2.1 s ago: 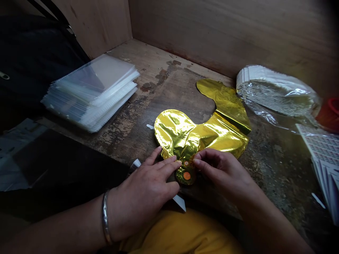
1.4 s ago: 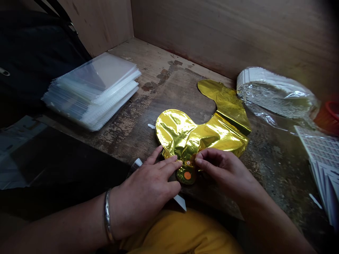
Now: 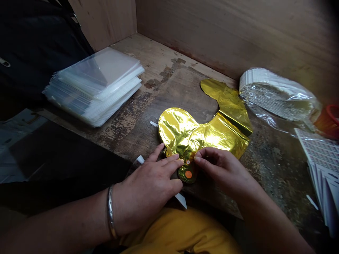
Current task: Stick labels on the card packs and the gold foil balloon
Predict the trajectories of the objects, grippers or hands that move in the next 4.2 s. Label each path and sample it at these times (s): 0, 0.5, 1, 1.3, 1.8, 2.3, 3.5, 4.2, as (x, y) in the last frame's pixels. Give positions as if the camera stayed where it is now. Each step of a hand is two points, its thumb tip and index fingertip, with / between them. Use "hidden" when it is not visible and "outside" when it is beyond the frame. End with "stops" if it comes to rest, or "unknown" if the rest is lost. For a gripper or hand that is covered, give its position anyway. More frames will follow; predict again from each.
CE label sheet: (181, 200) (181, 200) (179, 201) (180, 201) (176, 201) (177, 201) (145, 156) (207, 203)
gold foil balloon: (209, 133) (209, 133) (209, 135) (209, 137) (211, 136) (211, 136) (231, 107) (230, 104)
gold foil balloon: hidden hidden hidden hidden hidden hidden (206, 143) (214, 142)
left hand: (176, 188)/(176, 188) (174, 188)/(174, 189) (181, 189)/(177, 190) (178, 191)/(177, 190) (171, 191)/(170, 193) (170, 189)/(171, 191) (182, 186)/(182, 186) (207, 199)/(204, 192)
right hand: (192, 157)/(195, 163) (192, 158)/(194, 163) (199, 158)/(208, 160) (195, 175)/(191, 162) (194, 177)/(192, 161) (197, 175)/(189, 174) (261, 102)/(263, 96) (229, 193)/(222, 191)

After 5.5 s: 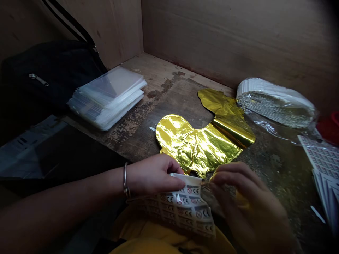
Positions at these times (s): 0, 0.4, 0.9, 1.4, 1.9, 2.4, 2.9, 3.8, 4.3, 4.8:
CE label sheet: (183, 207) (138, 147) (137, 154) (137, 153) (137, 153) (137, 154) (136, 154) (139, 153) (137, 153) (131, 154)
gold foil balloon: (202, 144) (202, 139) (200, 140) (199, 140) (198, 140) (198, 139) (197, 139) (199, 140) (200, 140) (204, 140)
small clear CE sticker: (207, 183) (190, 158) (183, 159) (182, 160) (182, 161) (184, 159) (181, 161) (182, 163) (183, 162) hidden
left hand: (186, 187)/(182, 190) (168, 178)/(166, 180) (168, 177)/(173, 179) (169, 178)/(172, 180) (170, 179)/(171, 180) (170, 179)/(171, 180) (170, 178)/(173, 178) (174, 181)/(176, 181) (170, 180)/(173, 182) (165, 181)/(164, 187)
right hand: (215, 183)/(213, 184) (191, 156)/(194, 161) (184, 157)/(188, 164) (182, 158)/(184, 165) (183, 158)/(185, 164) (184, 157)/(187, 162) (181, 158)/(184, 163) (183, 160)/(188, 162) (200, 161)/(198, 158) (191, 167)/(187, 170)

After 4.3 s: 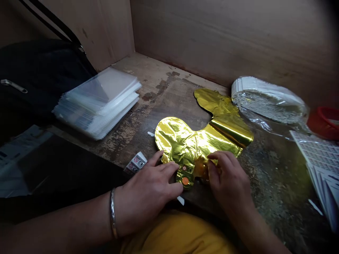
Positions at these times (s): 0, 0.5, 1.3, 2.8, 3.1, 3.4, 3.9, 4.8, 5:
CE label sheet: (137, 163) (130, 166) (137, 171) (181, 201) (185, 206) (183, 209) (182, 221) (178, 219) (191, 208)
gold foil balloon: (202, 143) (204, 144) (203, 146) (223, 110) stops
gold foil balloon: hidden hidden (180, 181) (202, 148) stops
small clear CE sticker: hidden hidden hidden hidden hidden hidden (192, 210) (194, 214) (221, 187)
left hand: (175, 190)/(178, 191) (170, 194)/(170, 200) (184, 198)/(182, 192) (189, 193)/(184, 191) (183, 205)/(179, 194) (177, 207)/(173, 201) (192, 213)/(190, 210) (184, 224)/(181, 210) (178, 209)/(177, 209)
right hand: (203, 166)/(201, 162) (195, 173)/(191, 177) (211, 154)/(208, 163) (210, 197)/(203, 175) (210, 197)/(206, 198) (219, 201)/(217, 183) (201, 208)/(196, 202) (209, 215)/(205, 223) (222, 187)/(222, 190)

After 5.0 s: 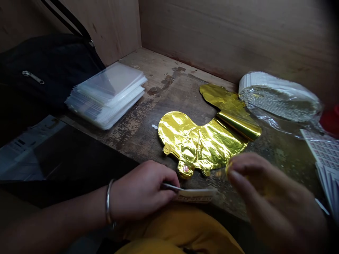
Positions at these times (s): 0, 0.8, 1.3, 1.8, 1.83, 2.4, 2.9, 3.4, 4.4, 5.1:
CE label sheet: (191, 194) (190, 195) (190, 195) (190, 195) (190, 195) (190, 195) (188, 202) (198, 200) (197, 187) (199, 187)
gold foil balloon: (203, 140) (203, 136) (203, 135) (203, 135) (203, 135) (204, 135) (206, 138) (205, 134) (233, 105) (227, 105)
small clear CE sticker: (221, 174) (186, 157) (186, 157) (186, 157) (186, 157) (187, 158) hidden hidden hidden hidden
left hand: (178, 194)/(178, 195) (177, 185)/(173, 188) (178, 184)/(173, 188) (177, 185)/(173, 188) (177, 185)/(173, 188) (178, 186)/(177, 187) (165, 189)/(168, 194) (175, 188)/(173, 192) (177, 182)/(183, 185) (196, 185)/(191, 180)
right hand: (222, 174)/(222, 176) (189, 154)/(192, 158) (188, 154)/(190, 159) (187, 154)/(189, 159) (187, 153)/(189, 159) (203, 149)/(204, 149) (194, 168)/(185, 162) (202, 143)/(204, 157) (242, 100)/(241, 104) (213, 182)/(211, 184)

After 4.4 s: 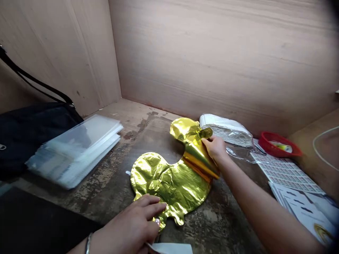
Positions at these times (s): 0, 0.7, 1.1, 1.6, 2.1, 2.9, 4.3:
CE label sheet: (171, 248) (169, 250) (168, 252) outside (156, 253) (157, 253) (155, 248)
left hand: (149, 247)/(155, 250) (164, 248)/(161, 241) (164, 241)/(160, 240) (160, 227)/(159, 247) (161, 238)/(162, 243) (159, 228)/(160, 245) (156, 220)/(157, 237)
right hand: (200, 140)/(200, 143) (182, 237)/(183, 240) (183, 233)/(180, 220) (175, 240)/(167, 233) (177, 240)/(169, 237) (178, 241)/(165, 239) (173, 241)/(163, 235)

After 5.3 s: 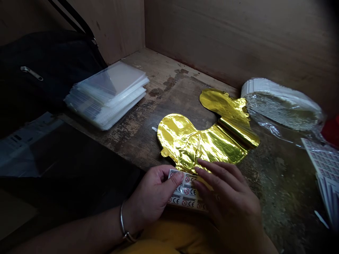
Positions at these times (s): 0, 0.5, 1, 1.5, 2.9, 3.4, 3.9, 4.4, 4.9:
CE label sheet: (186, 192) (185, 191) (186, 193) (195, 198) (192, 206) (186, 200) stops
small clear CE sticker: (190, 180) (188, 178) (189, 181) (200, 182) (192, 181) (194, 161) (190, 163) (187, 164) (186, 163)
left hand: (187, 173)/(185, 185) (185, 171)/(183, 184) (188, 174)/(185, 186) (181, 182)/(197, 179) (187, 182)/(187, 183) (171, 186)/(173, 192) (171, 183)/(170, 185) stops
right hand: (200, 181)/(197, 172) (202, 188)/(192, 182) (196, 182)/(194, 184) (207, 184)/(209, 187) (201, 185)/(200, 191) (200, 165)/(200, 171) (196, 162)/(195, 170) (194, 163)/(193, 170) (193, 163)/(192, 169)

